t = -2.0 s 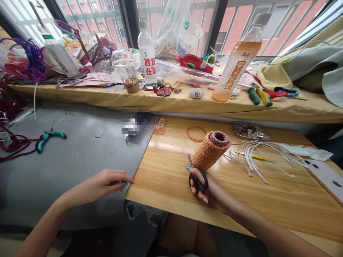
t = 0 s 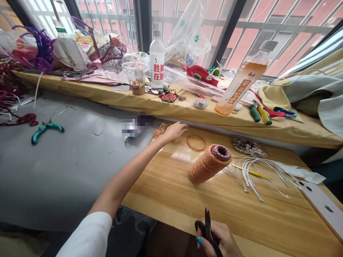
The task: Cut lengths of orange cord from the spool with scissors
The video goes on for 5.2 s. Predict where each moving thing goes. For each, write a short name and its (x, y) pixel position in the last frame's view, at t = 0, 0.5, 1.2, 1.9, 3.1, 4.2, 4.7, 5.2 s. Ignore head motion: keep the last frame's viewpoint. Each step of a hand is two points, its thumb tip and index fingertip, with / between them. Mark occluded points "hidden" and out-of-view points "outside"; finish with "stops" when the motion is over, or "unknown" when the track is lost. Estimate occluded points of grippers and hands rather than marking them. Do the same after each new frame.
black-handled scissors: (208, 231) (208, 234) (282, 189) (261, 193) (222, 208) (231, 204) (231, 209) (230, 207)
spool of orange cord: (210, 163) (210, 163) (210, 163) (226, 207) (206, 212) (208, 217) (209, 210) (207, 206)
length of orange cord: hidden hidden hidden hidden (188, 163) (194, 153) (200, 155) (199, 154)
left hand: (186, 130)/(188, 128) (185, 175)/(196, 167) (187, 169)/(193, 173) (168, 173)/(171, 177) (157, 127)/(160, 127) (167, 112)/(172, 112) (173, 107)/(181, 105) (170, 109)/(179, 107)
right hand: (195, 234)/(201, 243) (195, 236)/(200, 246) (233, 177)/(244, 156) (241, 188)/(244, 165) (232, 211)/(221, 200) (238, 206)/(245, 210) (226, 217)/(245, 217) (224, 212)/(240, 213)

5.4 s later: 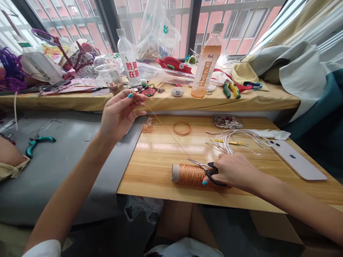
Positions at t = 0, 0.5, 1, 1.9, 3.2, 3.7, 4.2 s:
black-handled scissors: (208, 170) (208, 170) (209, 170) (211, 136) (190, 153) (187, 146) (187, 146)
spool of orange cord: (195, 175) (197, 175) (199, 175) (161, 124) (165, 74) stops
length of orange cord: (168, 131) (179, 106) (179, 126) hidden hidden hidden hidden
left hand: (133, 96)/(136, 93) (174, 94)/(179, 91) (180, 119)/(182, 118) (162, 141)/(158, 133) (182, 149)/(183, 134) (191, 179)/(200, 160) (184, 166)/(189, 154)
right hand: (205, 175)/(219, 173) (205, 176)/(219, 174) (206, 174)/(218, 175) (206, 132)/(203, 142) (199, 149)/(194, 138) (212, 97)/(209, 94) (214, 93)/(217, 93)

